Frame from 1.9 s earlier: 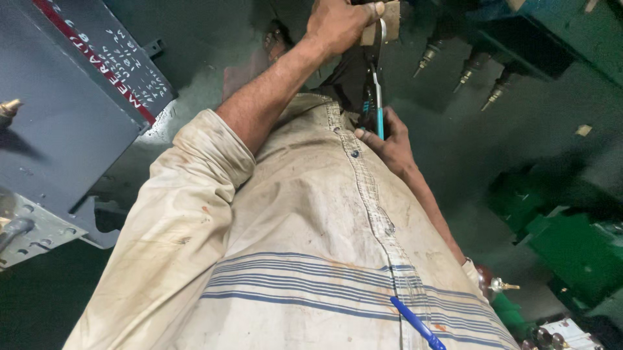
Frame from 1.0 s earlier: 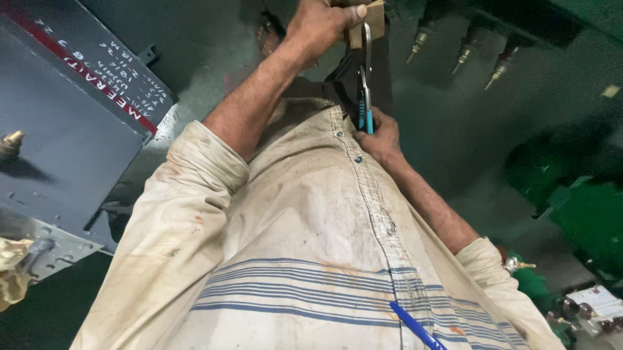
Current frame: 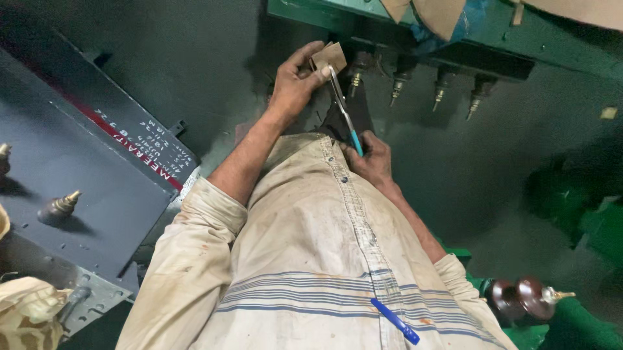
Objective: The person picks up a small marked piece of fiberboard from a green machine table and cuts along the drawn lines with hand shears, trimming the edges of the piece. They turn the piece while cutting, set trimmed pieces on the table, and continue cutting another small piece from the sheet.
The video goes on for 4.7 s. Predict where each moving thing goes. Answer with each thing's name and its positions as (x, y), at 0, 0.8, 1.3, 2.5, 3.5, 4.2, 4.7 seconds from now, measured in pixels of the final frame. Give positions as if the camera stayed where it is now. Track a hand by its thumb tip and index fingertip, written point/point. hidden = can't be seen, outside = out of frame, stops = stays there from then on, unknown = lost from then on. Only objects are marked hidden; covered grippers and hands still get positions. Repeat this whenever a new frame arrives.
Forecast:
hand shears with teal handles: (343, 110) (353, 100) (430, 16) (394, 130) (395, 135) (470, 130) (527, 86)
small marked fiberboard piece: (329, 60) (336, 32) (335, 61) (351, 33) (359, 68) (357, 53) (369, 90)
left hand: (325, 72)/(319, 45) (327, 48)/(326, 40) (316, 50)/(322, 47) (337, 16)/(342, 4) (377, 116)/(361, 63) (366, 72)/outside (380, 78)/(352, 23)
right hand: (344, 146)/(359, 148) (362, 156)/(350, 156) (394, 104)/(373, 91) (426, 197)/(400, 199) (412, 198)/(397, 166) (418, 168)/(409, 141) (382, 112)/(411, 86)

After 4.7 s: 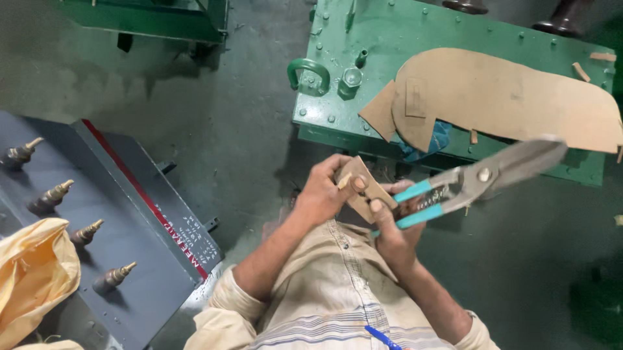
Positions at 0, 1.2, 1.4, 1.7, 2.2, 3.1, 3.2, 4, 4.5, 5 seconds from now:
hand shears with teal handles: (467, 185) (365, 221) (364, 215) (366, 220) (372, 239) (422, 176) (420, 182) (448, 187) (440, 157) (383, 155)
small marked fiberboard piece: (365, 190) (324, 157) (327, 163) (325, 170) (345, 181) (354, 144) (364, 124) (407, 108) (373, 116) (373, 116)
small marked fiberboard piece: (416, 97) (416, 97) (416, 97) (416, 97) (416, 97) (416, 97) (416, 97) (405, 143) (397, 181) (348, 213)
left hand: (372, 182)/(352, 151) (330, 164)/(327, 132) (334, 180)/(335, 150) (329, 194)/(339, 160) (331, 206)/(354, 175) (358, 137)/(362, 117) (363, 121)/(372, 104) (410, 106)/(416, 78) (399, 195)/(404, 190) (350, 225)/(343, 222)
right hand: (374, 203)/(392, 187) (395, 271)/(374, 263) (405, 260)/(375, 261) (412, 262)/(383, 264) (392, 283)/(388, 257) (398, 214)/(409, 198) (405, 218)/(419, 209) (434, 215)/(420, 219) (424, 192)/(420, 199) (359, 211)/(370, 212)

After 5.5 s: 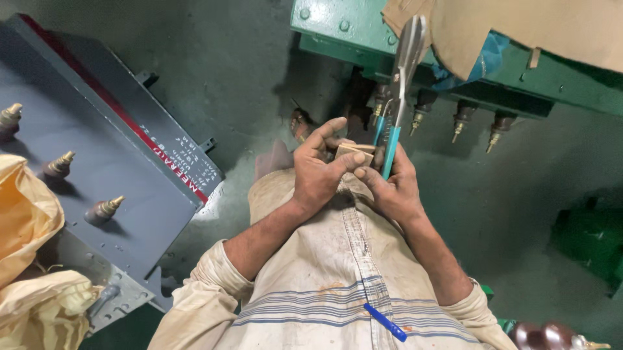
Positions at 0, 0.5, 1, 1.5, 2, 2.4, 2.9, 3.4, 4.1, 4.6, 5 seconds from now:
hand shears with teal handles: (397, 95) (438, 101) (443, 100) (440, 97) (397, 146) (376, 163) (377, 158) (379, 162) (377, 160) (374, 164) (374, 168)
small marked fiberboard piece: (355, 156) (362, 161) (369, 162) (367, 160) (352, 94) (370, 97) (375, 106) (376, 113) (374, 117) (369, 118) (370, 123)
left hand: (358, 155)/(343, 121) (361, 177)/(363, 151) (366, 171)/(370, 152) (364, 167)/(367, 151) (340, 91)/(345, 82) (364, 90)/(369, 84) (370, 100)/(375, 95) (370, 106)/(375, 103) (369, 112)/(374, 104) (366, 112)/(371, 105) (366, 117)/(373, 109)
right hand: (357, 169)/(370, 158) (376, 172)/(393, 166) (380, 169)/(399, 169) (378, 166)/(397, 169) (379, 193)/(382, 180) (368, 217)/(361, 188) (370, 220)/(372, 207) (376, 222)/(368, 204) (364, 206)/(372, 191) (367, 209)/(370, 176) (368, 205)/(373, 171)

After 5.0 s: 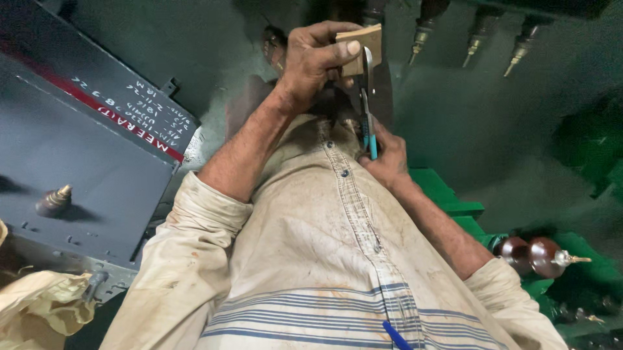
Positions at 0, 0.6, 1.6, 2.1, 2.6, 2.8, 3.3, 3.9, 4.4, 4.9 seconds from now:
hand shears with teal handles: (368, 107) (364, 85) (374, 103) (377, 95) (376, 102) (370, 97) (371, 97) (363, 92) (363, 72) (363, 88)
small marked fiberboard piece: (360, 50) (358, 33) (369, 9) (370, 24) (369, 34) (367, 35) (369, 42) (361, 37) (366, 12) (355, 11)
left hand: (355, 45)/(363, 30) (344, 24)/(352, 10) outside (360, 9)/(363, 3) (359, 22)/(361, 16) (358, 24)/(361, 14) (359, 29)/(364, 24) (345, 24)/(355, 21) (347, 3)/outside (350, 42)/outside
right hand: (363, 153)/(366, 111) (361, 125)/(367, 113) (367, 157)/(358, 139) (374, 161)/(380, 156) (372, 158)/(379, 161) (358, 149)/(365, 145) (366, 156)/(362, 132) (363, 138)/(360, 125) (357, 113)/(359, 97) (354, 130)/(354, 131)

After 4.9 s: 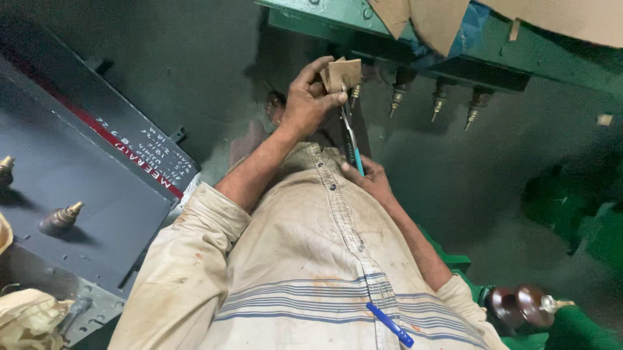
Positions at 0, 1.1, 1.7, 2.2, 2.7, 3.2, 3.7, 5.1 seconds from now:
hand shears with teal handles: (350, 134) outside (483, 66) (509, 61) (541, 58) (535, 79) (522, 74) (504, 73)
small marked fiberboard piece: (344, 76) (413, 68) outside outside outside (515, 3) outside outside
left hand: (340, 96)/(330, 58) (405, 44)/(416, 53) outside (505, 20)/outside (543, 24)/outside (548, 57)/(519, 9) (502, 55)/outside outside
right hand: (343, 168)/(344, 169) (426, 74)/(426, 76) (535, 100)/(489, 122) (571, 99)/(539, 120) (604, 112)/(574, 125) (550, 141)/(523, 130) (520, 126)/(537, 102) (550, 139)/(511, 135)

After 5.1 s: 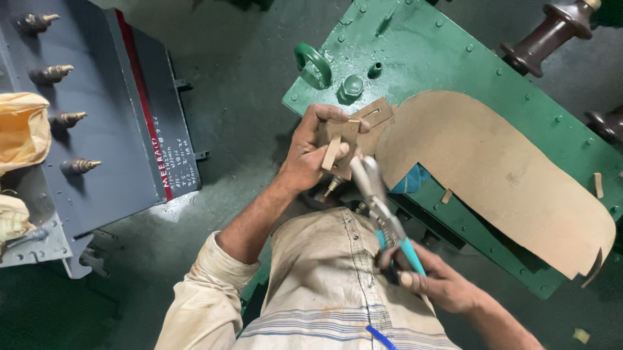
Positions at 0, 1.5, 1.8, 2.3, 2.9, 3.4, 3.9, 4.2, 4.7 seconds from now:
hand shears with teal handles: (386, 218) (398, 243) (396, 228) (472, 176) (464, 176) (464, 176) (464, 176) (464, 176) hidden
small marked fiberboard piece: (373, 115) (373, 115) (373, 115) (373, 115) (361, 121) (250, 199) (274, 205) (317, 192) (476, 167)
small marked fiberboard piece: (341, 146) (363, 187) (370, 178) (339, 173) (288, 209) (235, 213) (269, 216) (303, 203) (430, 173)
large rounded fiberboard sheet: (496, 175) (496, 175) (496, 175) (496, 175) (496, 175) (496, 175) (496, 175) (483, 182) (490, 158)
left hand: (343, 149)/(341, 121) (355, 210)/(386, 193) (360, 206)/(387, 186) (344, 178)/(344, 146) (291, 208)/(294, 192) (231, 216)/(244, 197) (263, 211)/(274, 193) (300, 200)/(304, 177) (432, 170)/(434, 145)
right hand: (403, 276)/(391, 265) (407, 291)/(395, 271) (404, 273)/(399, 259) (455, 201)/(482, 198) (374, 131)/(365, 104) (263, 222)/(271, 213) (505, 217)/(505, 224) (575, 252)/(589, 257) (485, 206)/(512, 194)

